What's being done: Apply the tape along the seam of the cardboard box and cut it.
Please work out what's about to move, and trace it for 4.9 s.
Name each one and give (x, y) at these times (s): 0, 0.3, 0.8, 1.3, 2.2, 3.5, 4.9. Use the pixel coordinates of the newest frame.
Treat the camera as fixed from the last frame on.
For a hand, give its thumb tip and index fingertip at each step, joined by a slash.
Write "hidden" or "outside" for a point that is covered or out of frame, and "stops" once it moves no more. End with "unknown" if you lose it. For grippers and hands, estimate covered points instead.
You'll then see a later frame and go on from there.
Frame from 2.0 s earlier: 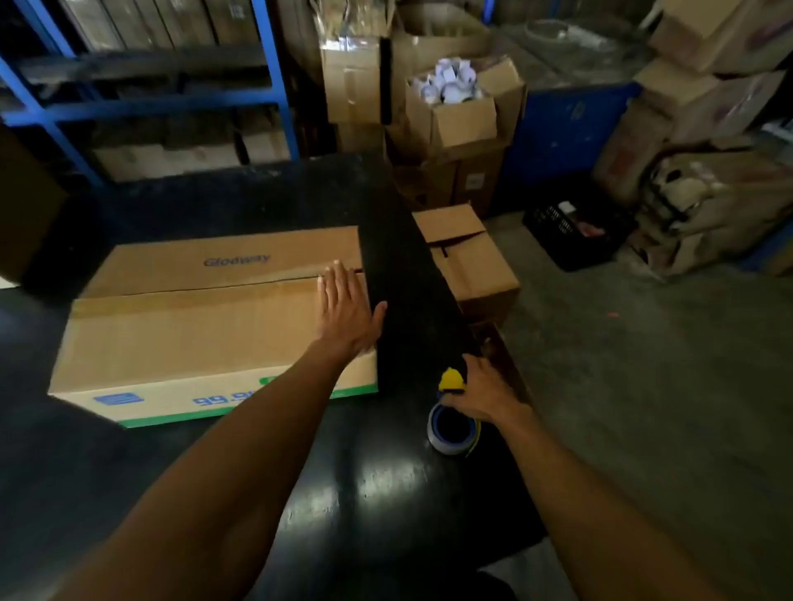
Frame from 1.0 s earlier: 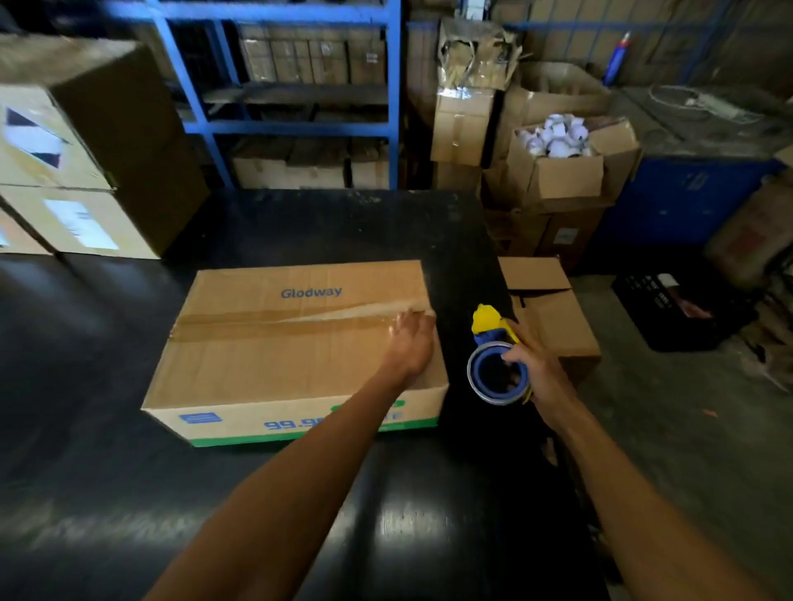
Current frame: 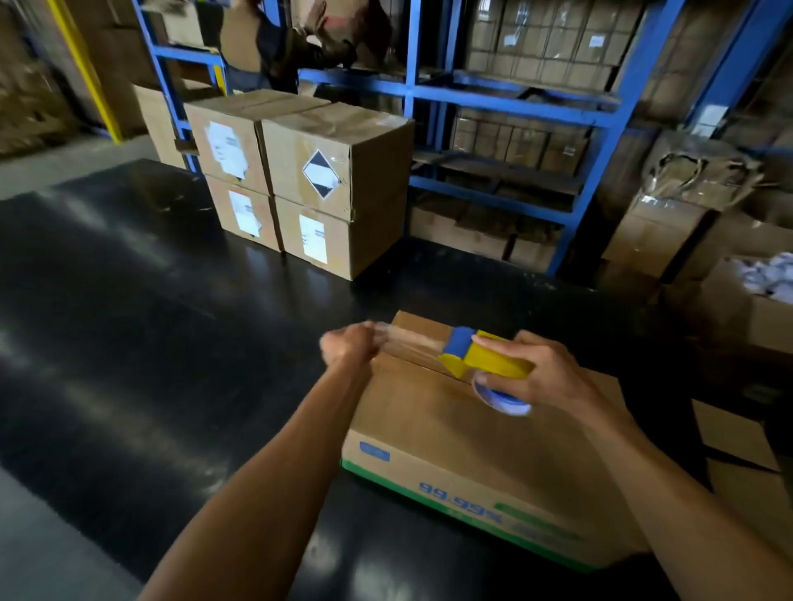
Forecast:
yellow and blue tape dispenser: (487, 367) (479, 371) (469, 375) (470, 378) (534, 399) (615, 423) (721, 463)
left hand: (380, 329)/(381, 333) (370, 342)/(376, 340) (369, 349)/(372, 350) (395, 359)/(380, 342) (487, 415)/(475, 385) (596, 476)/(560, 407) (602, 558)/(586, 447)
right hand: (480, 380)/(478, 334) (480, 386)/(470, 354) (470, 391)/(457, 359) (468, 389)/(456, 358) (528, 412)/(515, 379) (611, 433)/(587, 401) (716, 474)/(701, 433)

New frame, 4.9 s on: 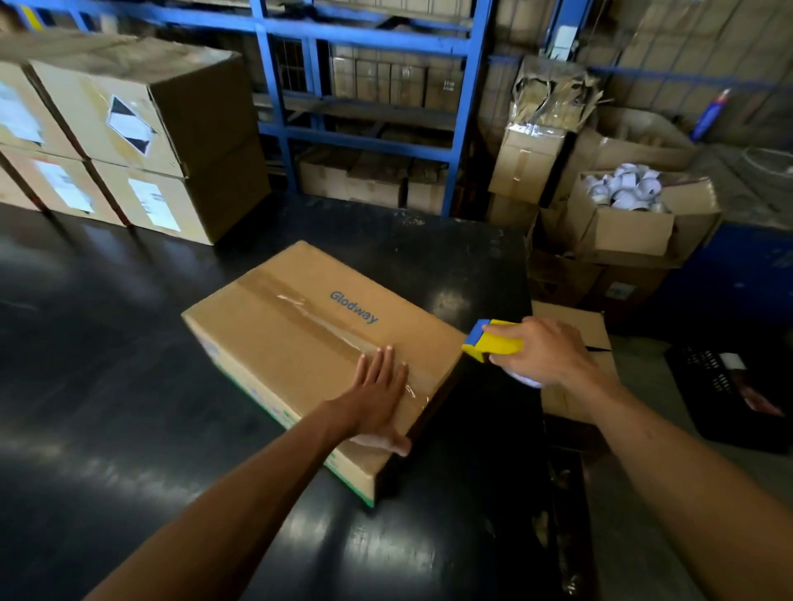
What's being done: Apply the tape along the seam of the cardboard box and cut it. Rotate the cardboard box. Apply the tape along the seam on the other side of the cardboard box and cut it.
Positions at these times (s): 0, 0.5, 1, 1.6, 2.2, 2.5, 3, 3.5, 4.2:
yellow and blue tape dispenser: (498, 346) (454, 397) (404, 451) (282, 524) (337, 482) (344, 473) (346, 465) (344, 468) (414, 470)
Glodway cardboard box: (325, 362) (380, 375) (373, 369) stops
left hand: (410, 449)/(403, 358) (320, 483)/(387, 410) (347, 444)/(358, 412) (275, 483)/(281, 480) (244, 433)/(249, 432) (248, 437)/(248, 432) (253, 452)/(247, 403) (285, 452)/(308, 419) (362, 467)/(380, 424)
right hand: (491, 356)/(486, 324) (436, 397)/(445, 354) (394, 462)/(412, 404) (274, 557)/(282, 485) (333, 522)/(327, 461) (347, 531)/(334, 469) (354, 526)/(338, 465) (343, 518)/(333, 456) (427, 524)/(406, 470)

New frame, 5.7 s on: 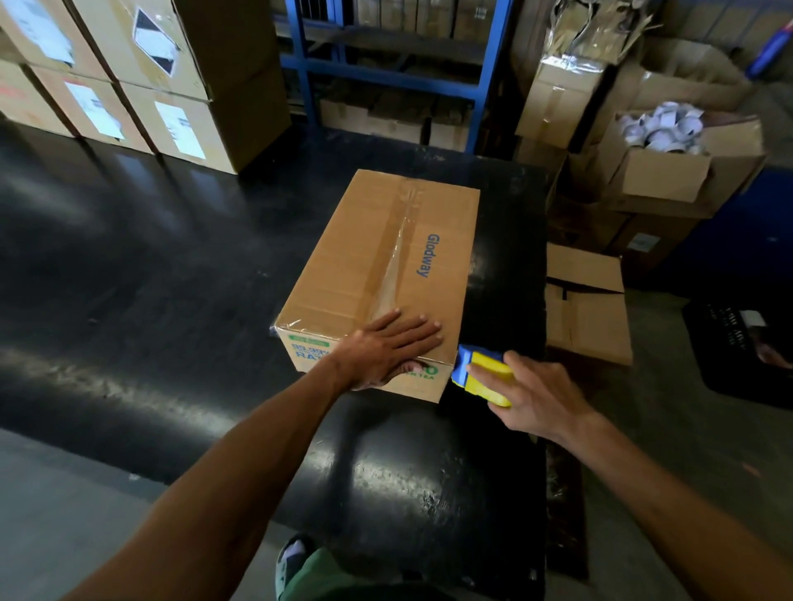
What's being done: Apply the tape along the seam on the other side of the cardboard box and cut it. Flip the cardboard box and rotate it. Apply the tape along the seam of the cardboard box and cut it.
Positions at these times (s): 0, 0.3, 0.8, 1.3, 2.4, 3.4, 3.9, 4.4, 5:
yellow and blue tape dispenser: (484, 375) (492, 359) (501, 316) (438, 274) (471, 296) (450, 274) (442, 271) (400, 287) (323, 312)
Glodway cardboard box: (388, 280) (388, 280) (383, 281) (385, 307) (355, 276) (381, 275) (375, 268) (362, 260) (362, 260)
left hand: (417, 366)/(434, 333) (443, 379)/(451, 338) (456, 351)/(414, 311) (362, 392)/(357, 299) (352, 332)/(393, 288) (337, 359)/(372, 298) (353, 335)/(384, 297) (338, 332)/(370, 294) (294, 268)/(322, 296)
right hand: (500, 419)/(479, 376) (504, 406)/(491, 363) (498, 340)/(499, 300) (427, 278)/(440, 243) (461, 285)/(481, 260) (433, 261)/(460, 239) (432, 260)/(448, 236) (388, 277)/(409, 252) (318, 337)/(326, 284)

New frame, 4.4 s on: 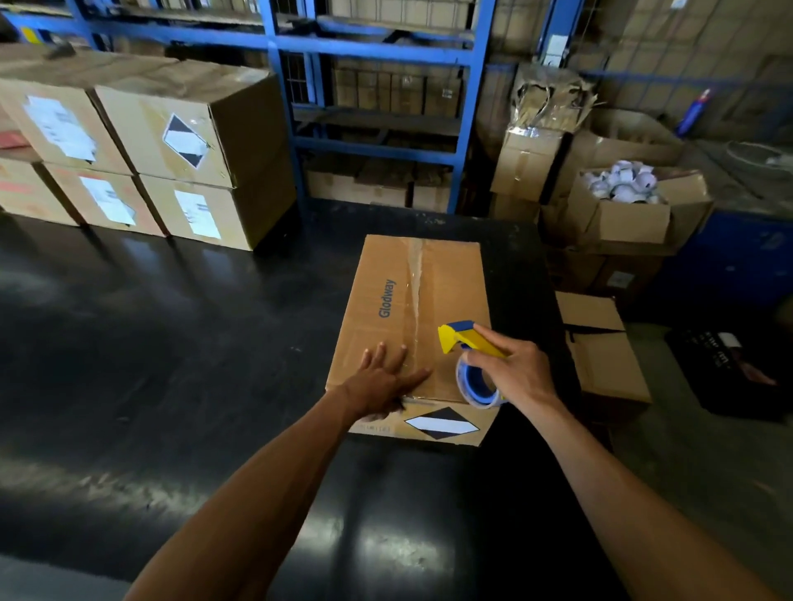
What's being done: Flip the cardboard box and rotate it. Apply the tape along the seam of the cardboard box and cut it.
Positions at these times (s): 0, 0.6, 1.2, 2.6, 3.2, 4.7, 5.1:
yellow and blue tape dispenser: (473, 359) (375, 393) (364, 384) (369, 390) (368, 391) (521, 402) (535, 401)
left hand: (402, 405)/(428, 364) (371, 350)/(397, 374) (334, 360)/(341, 363) (352, 394)/(360, 357) (352, 402)/(363, 368) (412, 404)/(418, 373) (450, 404)/(455, 375)
right hand: (463, 351)/(475, 325) (408, 419)/(414, 365) (414, 416)/(405, 362) (404, 438)/(387, 392) (400, 432)/(384, 391) (521, 434)/(496, 400) (519, 428)/(493, 394)

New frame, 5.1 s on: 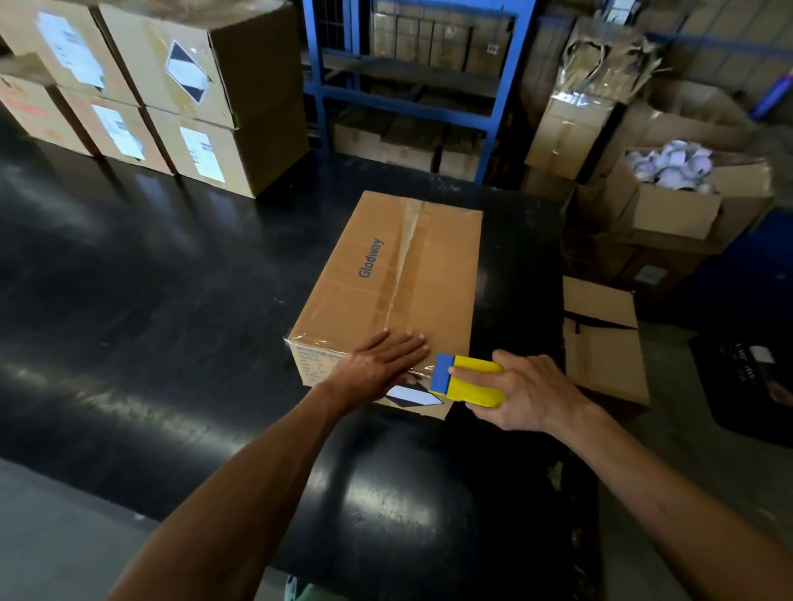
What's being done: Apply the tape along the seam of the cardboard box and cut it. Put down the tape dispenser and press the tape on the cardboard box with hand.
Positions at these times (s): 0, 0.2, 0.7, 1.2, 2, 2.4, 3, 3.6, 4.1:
yellow and blue tape dispenser: (468, 380) (515, 383) (505, 387) (520, 426) (513, 447) (479, 433) stops
Glodway cardboard box: (394, 300) (394, 300) (394, 300) (394, 300) (394, 300) (377, 302) (363, 306) (366, 310) (365, 315)
left hand: (409, 375)/(422, 346) (409, 376)/(423, 344) (417, 373)/(426, 345) (470, 367)/(447, 327) (470, 370)/(447, 331) (415, 397)/(398, 341) (329, 379)/(322, 315) (313, 366)/(307, 292) (297, 356)/(310, 281)
right hand: (469, 409)/(451, 370) (515, 413)/(494, 373) (510, 425)/(491, 382) (498, 410)/(501, 393) (506, 405)/(525, 395) (422, 325)/(429, 303) (379, 328)/(404, 305) (371, 342)/(411, 312) (354, 347)/(400, 327)

